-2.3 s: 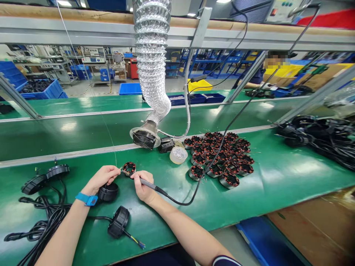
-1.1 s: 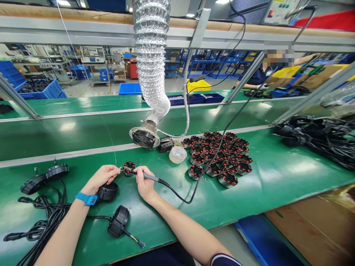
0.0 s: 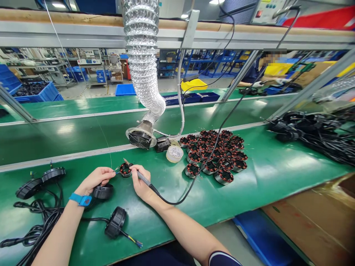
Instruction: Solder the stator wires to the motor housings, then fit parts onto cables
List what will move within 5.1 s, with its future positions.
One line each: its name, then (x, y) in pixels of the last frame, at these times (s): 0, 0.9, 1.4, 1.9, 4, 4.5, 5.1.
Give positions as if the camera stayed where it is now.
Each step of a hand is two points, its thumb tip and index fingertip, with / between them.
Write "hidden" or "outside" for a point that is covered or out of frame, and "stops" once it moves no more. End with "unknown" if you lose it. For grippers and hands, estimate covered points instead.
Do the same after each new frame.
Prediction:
soldering iron: (142, 177) (141, 176) (140, 177) (129, 172) (200, 183) (173, 190) (142, 180)
copper-wound stator: (125, 169) (125, 169) (125, 169) (122, 172) (126, 172) (122, 156) (121, 154)
copper-wound stator: (192, 170) (192, 170) (192, 170) (192, 170) (197, 172) (171, 187) (138, 181)
black motor housing with cable: (103, 191) (105, 189) (104, 190) (104, 193) hidden hidden (103, 176)
thin solder wire: (109, 149) (111, 148) (109, 149) (107, 151) (128, 142) stops
left hand: (117, 173)/(114, 177) (117, 169)/(114, 174) (116, 167)/(115, 172) (116, 170)/(112, 174) (125, 176)/(124, 173) (120, 158)/(120, 158) (133, 181)/(128, 188)
right hand: (134, 169)/(129, 169) (134, 169)/(129, 169) (131, 169)/(127, 168) (120, 177)/(120, 162) (195, 179)/(194, 167) (168, 189)/(166, 175) (140, 184)/(132, 172)

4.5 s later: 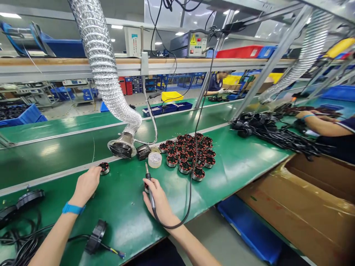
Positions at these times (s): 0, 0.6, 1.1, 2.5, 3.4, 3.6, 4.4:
soldering iron: (150, 192) (122, 187) (125, 185) (126, 186) (121, 187) (121, 187) (122, 184)
copper-wound stator: (148, 189) (117, 189) (118, 188) stops
thin solder wire: (94, 149) (94, 149) (94, 149) (94, 149) (90, 153) (91, 154) (112, 159)
left hand: (101, 170)/(103, 170) (113, 190)/(110, 198) (112, 183)/(113, 186) (117, 194)/(110, 203) (112, 188)/(113, 194) (112, 188)/(113, 194) (117, 225)/(113, 236)
right hand: (147, 193)/(143, 180) (121, 192)/(111, 181) (120, 193)/(115, 180) (117, 191)/(115, 179) (114, 196)/(111, 180) stops

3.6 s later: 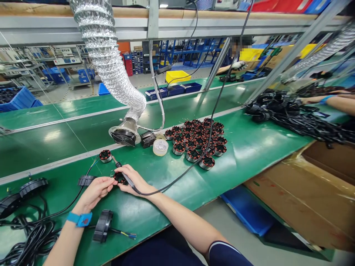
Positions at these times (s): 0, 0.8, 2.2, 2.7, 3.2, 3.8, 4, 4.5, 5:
black motor housing with cable: (103, 225) hidden (96, 203) (97, 203) (97, 202) (97, 203) (98, 202) (100, 205) (99, 202)
thin solder wire: (84, 148) (110, 166) (60, 158) (72, 156) (70, 157) (69, 158) (73, 157) (73, 156) (75, 155)
left hand: (116, 179)/(117, 184) (124, 220)/(120, 229) (111, 179)/(110, 188) (113, 183)/(112, 188) (112, 183)/(110, 186) (113, 182)/(111, 185) (113, 179)/(113, 182) (116, 181)/(115, 187) (112, 177)/(111, 183)
right hand: (120, 186)/(114, 171) (120, 185)/(116, 169) (111, 178)/(111, 166) (113, 179)/(115, 167) (113, 180)/(115, 166) (113, 178)/(114, 166) stops

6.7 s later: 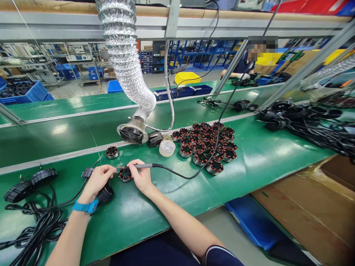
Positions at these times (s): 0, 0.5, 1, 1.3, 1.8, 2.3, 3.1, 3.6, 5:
soldering iron: (141, 166) (143, 165) (137, 166) (131, 168) (124, 171) (125, 172) (127, 172) (128, 170) (129, 168)
left hand: (118, 168)/(117, 173) (118, 167)/(117, 173) (118, 168)/(116, 173) (118, 169)/(116, 175) (117, 170)/(111, 179) stops
right hand: (131, 164)/(128, 167) (132, 163)/(130, 165) (127, 163)/(124, 162) (123, 164)/(118, 158) (117, 170)/(110, 162) (120, 169)/(112, 164) (120, 172)/(116, 165) (120, 172)/(118, 163) (118, 172)/(118, 160)

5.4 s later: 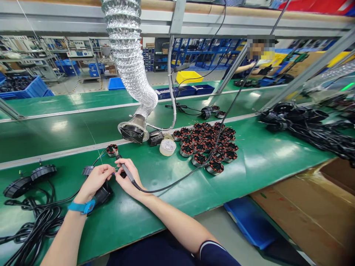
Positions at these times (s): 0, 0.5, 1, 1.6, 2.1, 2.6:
soldering iron: (126, 170) (129, 168) (128, 166) (142, 168) stops
right hand: (118, 173)/(115, 163) (121, 173)/(118, 161) (121, 171)/(116, 159) (132, 165)/(128, 168) stops

